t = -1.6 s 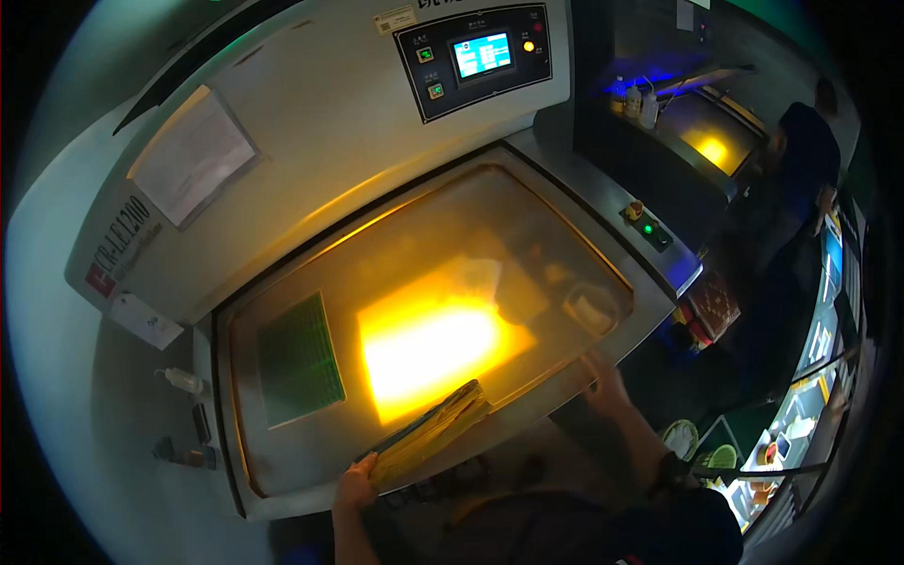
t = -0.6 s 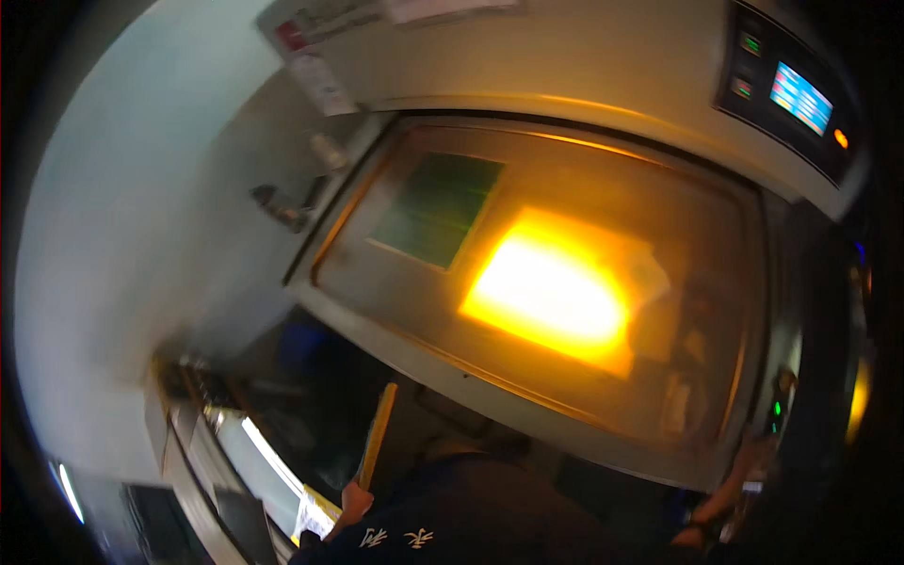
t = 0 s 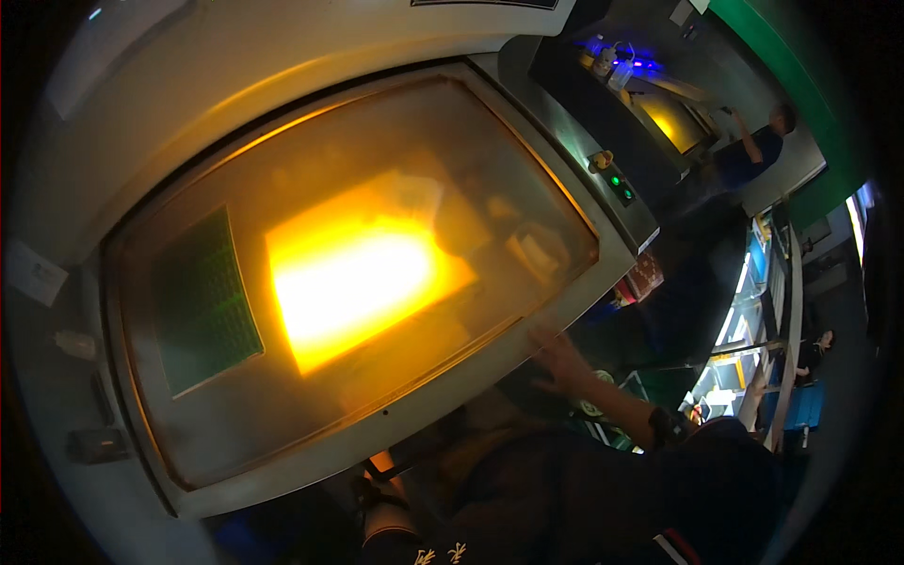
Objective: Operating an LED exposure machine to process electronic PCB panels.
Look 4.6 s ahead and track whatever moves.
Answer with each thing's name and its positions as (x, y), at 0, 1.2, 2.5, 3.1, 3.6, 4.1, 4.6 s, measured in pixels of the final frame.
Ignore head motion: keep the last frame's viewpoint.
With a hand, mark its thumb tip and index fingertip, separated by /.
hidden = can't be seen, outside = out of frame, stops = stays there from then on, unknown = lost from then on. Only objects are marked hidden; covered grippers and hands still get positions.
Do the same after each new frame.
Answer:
yellow squeegee with blue edge: (384, 472) (387, 377) (387, 377) hidden hidden hidden hidden
green PCB panel: (205, 304) (176, 272) hidden hidden hidden hidden hidden
green PCB panel: hidden hidden (206, 220) (225, 289) (244, 296) (244, 296) (275, 341)
upper exposure tray with hinged clear lid and black handle: (353, 282) (300, 260) (233, 158) hidden hidden hidden hidden
lower exposure tray with hinged clear lid and black handle: hidden hidden (273, 255) (264, 346) (163, 383) (204, 322) (150, 299)
right hand: (534, 381)/(525, 347) (380, 386)/(372, 380) (332, 352)/(330, 330) (374, 438)/(406, 429) (280, 417)/(278, 402) (322, 318)/(331, 314) (336, 350)/(340, 351)

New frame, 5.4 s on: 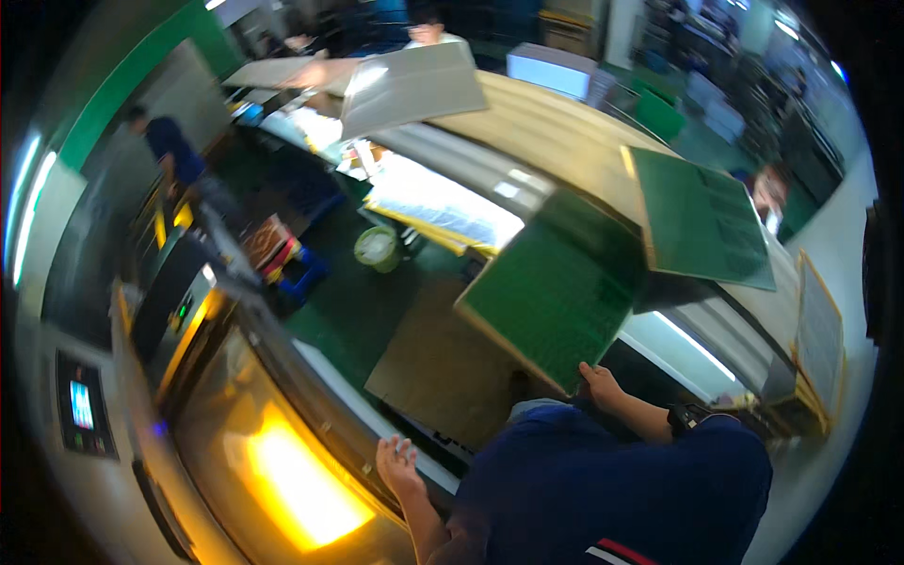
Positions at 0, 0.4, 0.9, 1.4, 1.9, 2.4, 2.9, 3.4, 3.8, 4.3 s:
green PCB panel: (554, 290) (631, 351) hidden hidden hidden hidden hidden hidden hidden hidden
green PCB panel with black slots: (699, 216) (699, 216) (671, 203) (493, 120) (370, 193) (321, 454) (362, 562) (380, 557) outside outside
large light gray PCB panel: (412, 88) (412, 88) (412, 88) (389, 110) (385, 166) (299, 411) (290, 450) (307, 467) (272, 488) (272, 488)
lower exposure tray with hinged clear lid and black handle: (155, 452) (155, 452) (155, 452) (155, 452) (155, 452) (155, 452) (155, 452) (155, 452) outside (297, 521)
left hand: (383, 449)/(380, 440) (435, 326)/(429, 320) (318, 171)/(335, 172) (353, 180)/(365, 172) (346, 283)/(344, 275) (379, 511)/(369, 506) outside (398, 541)/(388, 555) (387, 540)/(383, 557) (347, 499)/(342, 514)
right hand: (582, 363)/(572, 370) (652, 332)/(633, 348) (643, 280)/(639, 271) (513, 236)/(511, 225) (511, 188)/(493, 192) (353, 341)/(356, 349) (262, 394)/(255, 388) (284, 438)/(272, 435) (183, 471)/(160, 470) (375, 414)/(364, 407)

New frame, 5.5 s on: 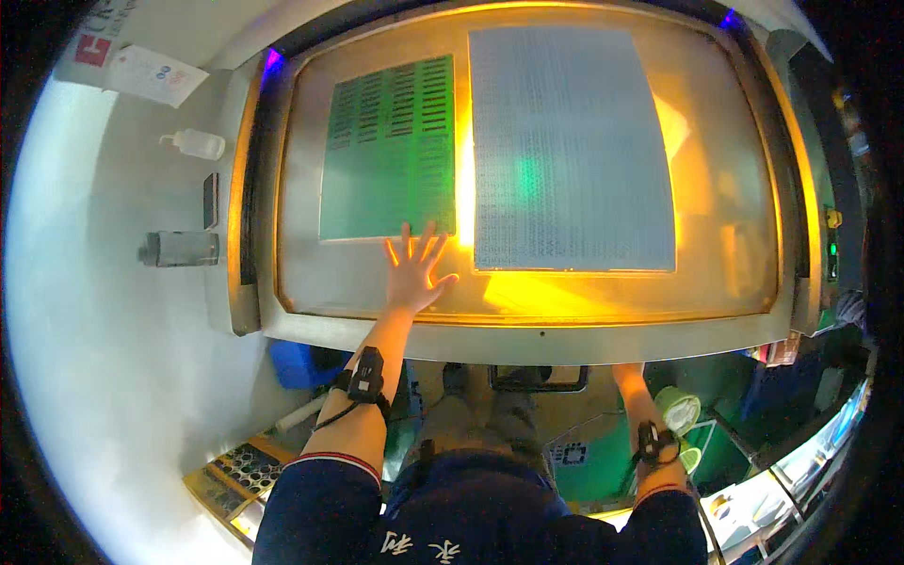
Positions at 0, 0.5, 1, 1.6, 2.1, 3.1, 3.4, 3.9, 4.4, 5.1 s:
yellow squeegee with blue edge: hidden (669, 452) (474, 339) (384, 80) (350, 253) (441, 302) (535, 332) (506, 43) (602, 233) (575, 33)
left hand: (454, 277)/(440, 233) (457, 267)/(444, 223) (407, 364)/(422, 313) (325, 113)/(341, 85) (323, 312)/(343, 282) (375, 337)/(399, 299) (445, 359)/(471, 318) (444, 64)/(461, 34) (497, 271)/(519, 229) (520, 36)/(533, 14)
right hand: (614, 342)/(617, 327) (629, 501)/(636, 494) (557, 363)/(535, 336) (441, 87)/(419, 60) (448, 314)/(439, 283) (525, 347)/(514, 316) (602, 342)/(591, 314) (583, 51)/(555, 26) (660, 260)/(645, 230) (644, 37)/(622, 14)

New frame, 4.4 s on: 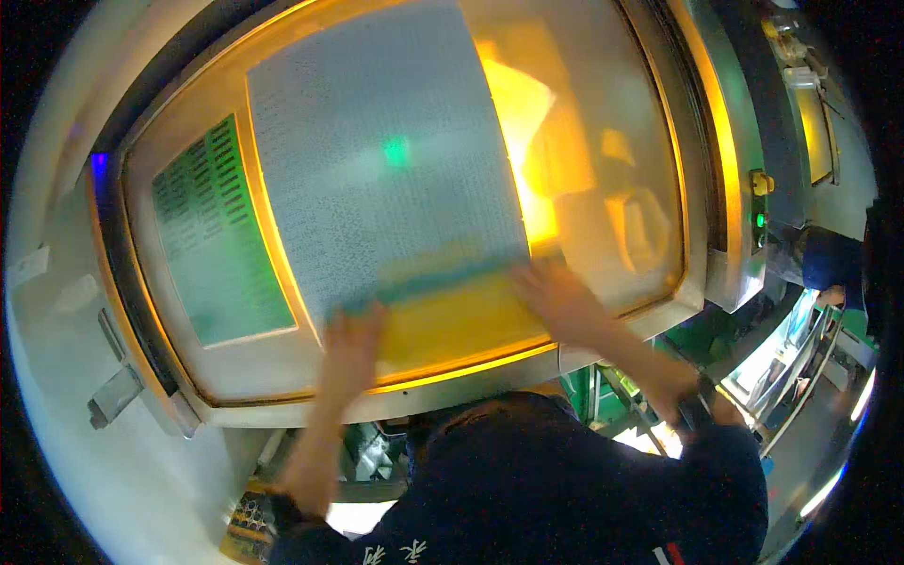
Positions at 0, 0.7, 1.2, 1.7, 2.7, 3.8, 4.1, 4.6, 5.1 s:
yellow squeegee with blue edge: (445, 316) (411, 7) (463, 205) (477, 373) (406, 378) (422, 301) (427, 280) stops
green PCB panel with black slots: (219, 237) (219, 237) (219, 237) (219, 237) (219, 237) (203, 229) (204, 157) hidden hidden
large light gray PCB panel: (388, 162) (388, 162) (388, 162) (388, 162) (388, 162) (370, 150) (379, 71) hidden hidden
upper exposure tray with hinged clear lid and black handle: hidden hidden hidden hidden hidden hidden hidden (244, 105) (248, 147)
lower exposure tray with hinged clear lid and black handle: (403, 191) (403, 191) (403, 191) (403, 191) (403, 191) (357, 149) (358, 95) (310, 107) hidden
left hand: (363, 339)/(371, 294) (335, 39)/(349, 2) (391, 254)/(392, 201) (416, 426)/(406, 393) (392, 388)/(388, 369) (342, 395)/(347, 392) (421, 421)/(424, 420) (362, 422)/(366, 419) (296, 450)/(301, 449)
right hand: (534, 295)/(511, 267) outside (554, 200)/(530, 177) (714, 228)/(746, 220) (579, 403)/(599, 379) (540, 327)/(541, 333) (531, 243)/(534, 248) (385, 178)/(398, 184) (369, 238)/(357, 204)

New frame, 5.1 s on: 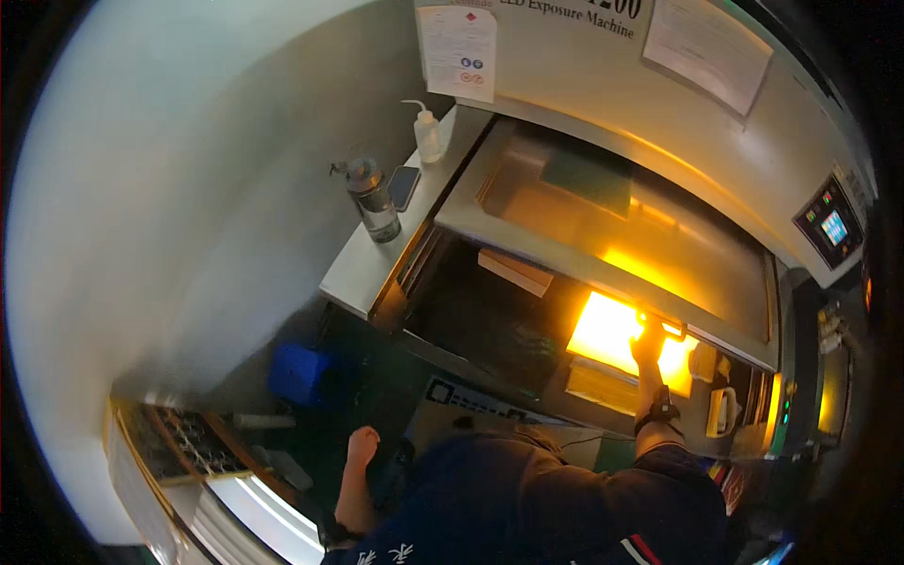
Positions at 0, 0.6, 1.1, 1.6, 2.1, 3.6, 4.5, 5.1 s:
green PCB panel: (588, 175) (589, 232) (546, 243) (561, 244) (643, 406) outside hidden hidden
black PCB panel: hidden hidden hidden hidden outside hidden outside (612, 360)
large light gray PCB panel: hidden hidden hidden hidden hidden hidden outside (671, 407)
upper exposure tray with hinged clear lid and black handle: (621, 240) (622, 293) (716, 316) (793, 296) (739, 215) stops
left hand: (375, 437)/(380, 440) (458, 368)/(460, 366) (542, 280)/(529, 255) (510, 247)/(500, 254) (553, 352)/(565, 342) unknown
right hand: (633, 334)/(650, 311) (615, 440)/(634, 445) (704, 400)/(722, 392) (779, 305)/(790, 317) (615, 481)/(606, 468) outside outside (649, 490)/(648, 486)

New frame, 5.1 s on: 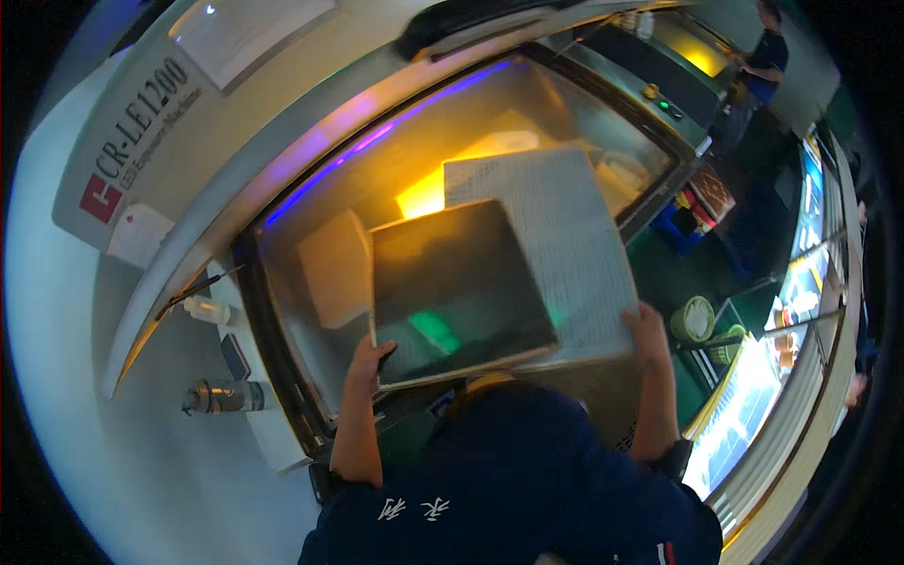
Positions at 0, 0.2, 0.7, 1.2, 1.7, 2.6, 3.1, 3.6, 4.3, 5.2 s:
yellow squeegee with blue edge: hidden hidden hidden hidden hidden hidden hidden (683, 330) (446, 352) (407, 320)
black PCB panel: (456, 294) (371, 283) (367, 284) (348, 250) stops
large light gray PCB panel: (548, 254) (515, 205) (501, 218) (466, 185) stops
upper exposure tray with hinged clear lid and black handle: (332, 120) (332, 120) (332, 120) (332, 120) (437, 240) (446, 236) stops
left hand: (391, 338)/(391, 332) (332, 338)/(328, 340) (368, 312)/(341, 299) (368, 305)/(343, 291) (544, 392)/(572, 357) (466, 300)/(439, 273) unknown
right hand: (624, 312)/(621, 309) (615, 230)/(613, 228) (531, 242)/(535, 202) (552, 16)/outside (600, 312)/(606, 299) (579, 368)/(571, 370) (576, 281)/(571, 276) (690, 363)/(691, 364) (501, 329)/(473, 311) (469, 294)/(442, 282)

